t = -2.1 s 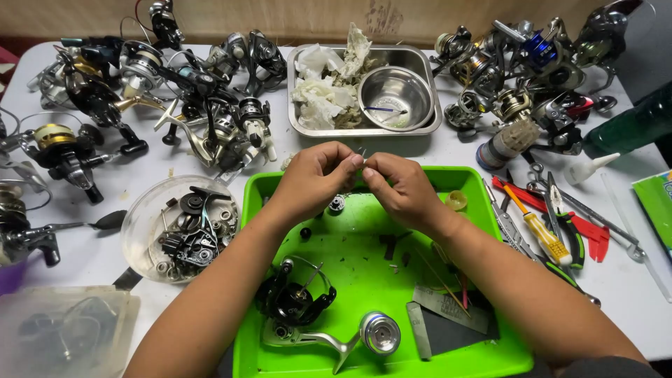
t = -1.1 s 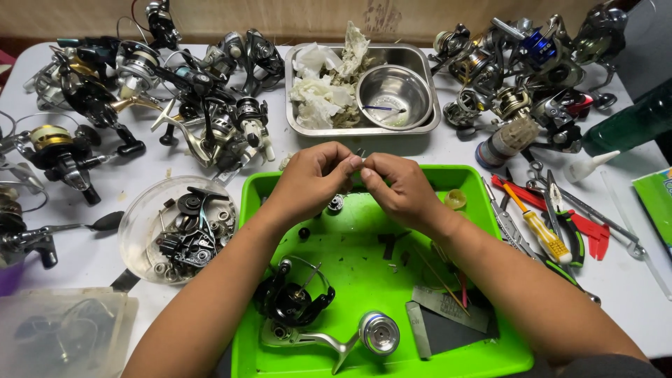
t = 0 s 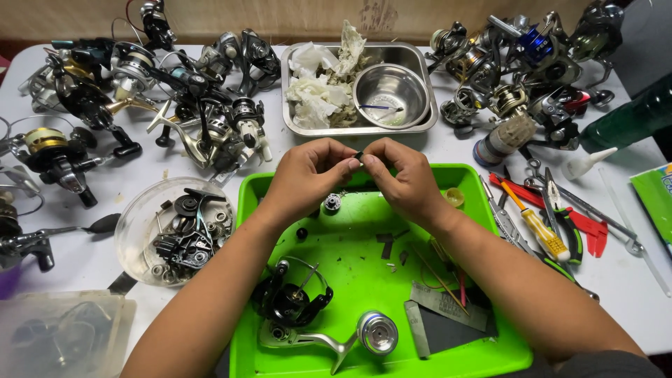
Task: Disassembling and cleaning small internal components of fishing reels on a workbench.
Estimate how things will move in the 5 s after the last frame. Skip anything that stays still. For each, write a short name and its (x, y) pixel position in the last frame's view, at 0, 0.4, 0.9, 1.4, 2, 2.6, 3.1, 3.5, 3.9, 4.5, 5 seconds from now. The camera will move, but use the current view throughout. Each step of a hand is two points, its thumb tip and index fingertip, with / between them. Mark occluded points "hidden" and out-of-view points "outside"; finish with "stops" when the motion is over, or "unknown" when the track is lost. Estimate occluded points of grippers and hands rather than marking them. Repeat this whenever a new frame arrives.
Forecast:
small metal reel part: hidden hidden (351, 149) (354, 152) (356, 164) (356, 165) (355, 166) (356, 159) (356, 161) stops
right hand: (369, 151)/(361, 162) (365, 158)/(363, 165) (361, 160)/(360, 173) (357, 168)/(359, 183) (359, 164)/(368, 184) (359, 165)/(366, 184) (360, 165)/(367, 187) (361, 166)/(367, 182) (359, 167)/(363, 184) (366, 161)/(370, 178) (365, 163)/(371, 180)

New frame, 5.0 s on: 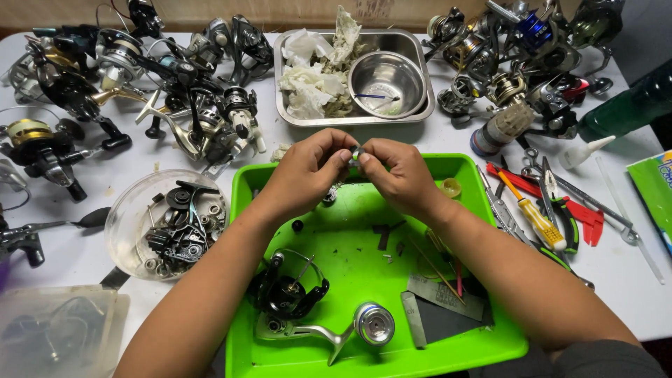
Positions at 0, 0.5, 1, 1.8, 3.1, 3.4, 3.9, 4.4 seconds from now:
right hand: (361, 153)/(367, 171) (356, 155)/(366, 173) (357, 157)/(367, 176) (357, 156)/(361, 176) (357, 149)/(354, 164) (356, 150)/(355, 166) (356, 148)/(352, 164) (353, 152)/(353, 171)

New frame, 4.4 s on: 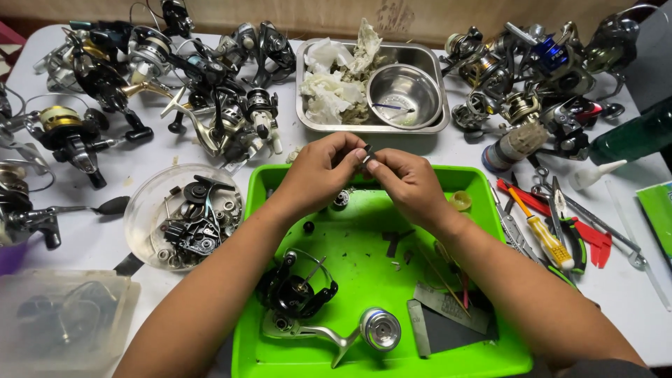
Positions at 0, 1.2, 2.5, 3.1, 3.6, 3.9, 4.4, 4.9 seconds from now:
small gray sandpaper piece: (369, 154) (381, 154) (372, 139) (378, 129) (374, 133) (369, 138) stops
small metal reel part: (364, 159) (378, 158) (368, 136) (359, 123) (366, 130) hidden hidden hidden
left hand: (361, 151)/(368, 150) (372, 152)/(377, 152) (361, 137)/(369, 141) (354, 125)/(359, 119) (363, 133)/(366, 125) (361, 136)/(368, 131) (361, 138)/(367, 141) (362, 138)/(367, 142)
right hand: (370, 159)/(368, 176) (386, 157)/(388, 177) (376, 148)/(372, 168) (385, 136)/(373, 148) (380, 144)/(368, 152) (375, 139)/(369, 147) (372, 143)/(368, 157) (374, 145)/(373, 163)

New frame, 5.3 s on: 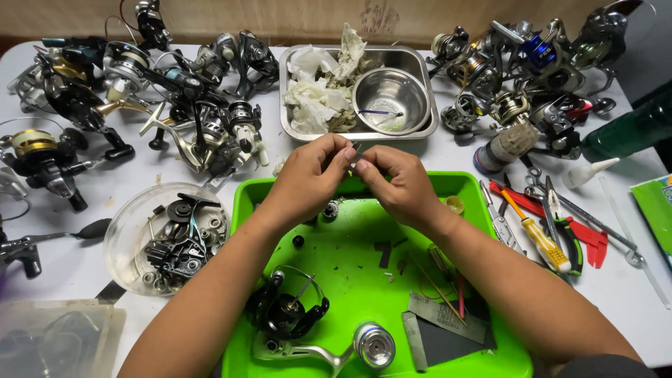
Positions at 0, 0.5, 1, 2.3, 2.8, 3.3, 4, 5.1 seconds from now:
small gray sandpaper piece: (359, 153) (360, 157) (361, 157) (357, 161) (357, 161) (366, 140) (362, 152) (361, 153)
small metal reel part: hidden hidden hidden (353, 168) (354, 167) (348, 132) (356, 165) (355, 152)
left hand: (348, 152)/(355, 157) (351, 156)/(359, 156) (353, 157)/(362, 156) (350, 155)/(360, 161) (351, 153)/(361, 157) (343, 140)/(345, 136) (351, 157)/(358, 147) (351, 154)/(360, 152)
right hand: (361, 159)/(363, 178) (364, 155)/(365, 175) (365, 157)/(369, 179) (358, 163)/(364, 185) (359, 160)/(363, 181) (372, 144)/(364, 159) (365, 154)/(358, 171) (364, 154)/(363, 181)

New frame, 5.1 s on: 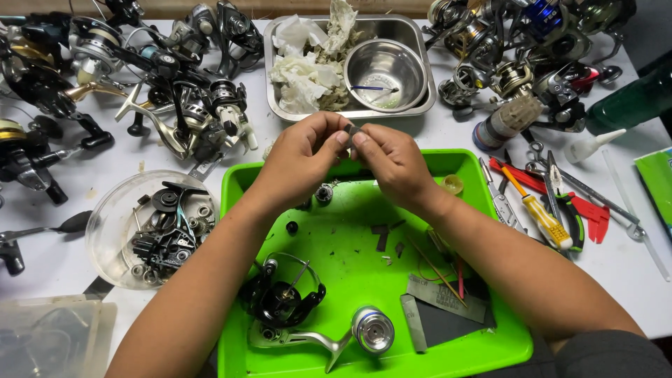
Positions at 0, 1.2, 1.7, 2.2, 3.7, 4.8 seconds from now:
small gray sandpaper piece: (354, 131) (355, 133) (352, 133) (367, 112) (355, 138) (355, 136)
small metal reel part: (348, 130) (349, 139) (346, 129) (339, 114) (348, 134) (354, 149)
left hand: (344, 132)/(353, 130) (348, 135)/(358, 130) (346, 134)/(354, 130) (337, 120)/(340, 111) (344, 139)/(352, 138) (349, 145)/(356, 145)
right hand: (357, 132)/(357, 161) (359, 132)/(351, 160) (356, 134)/(351, 163) (374, 115)/(359, 133) (356, 137)/(369, 167) (358, 142)/(382, 169)

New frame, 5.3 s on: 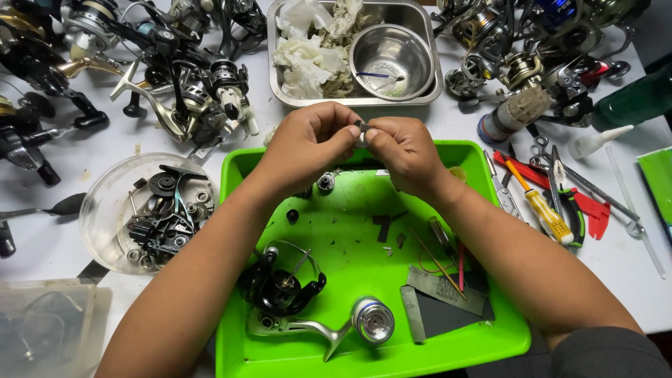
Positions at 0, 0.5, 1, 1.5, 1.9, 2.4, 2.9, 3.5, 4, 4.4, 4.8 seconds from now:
left hand: (357, 131)/(362, 129) (357, 138)/(360, 133) (357, 141)/(360, 137) (355, 126)/(356, 123) (353, 121)/(359, 119) (348, 117)/(354, 120) (351, 123)/(357, 121) (351, 124)/(358, 119) (346, 122)/(356, 115) (346, 117)/(350, 118) (345, 122)/(351, 122)
right hand: (366, 128)/(388, 157) (365, 129)/(384, 156) (364, 132)/(384, 159) (355, 131)/(363, 160) (356, 125)/(357, 155) (360, 121)/(355, 130) (361, 122)/(369, 149) (359, 121)/(365, 148) (358, 125)/(356, 139) (360, 117)/(354, 130) (357, 124)/(357, 144)

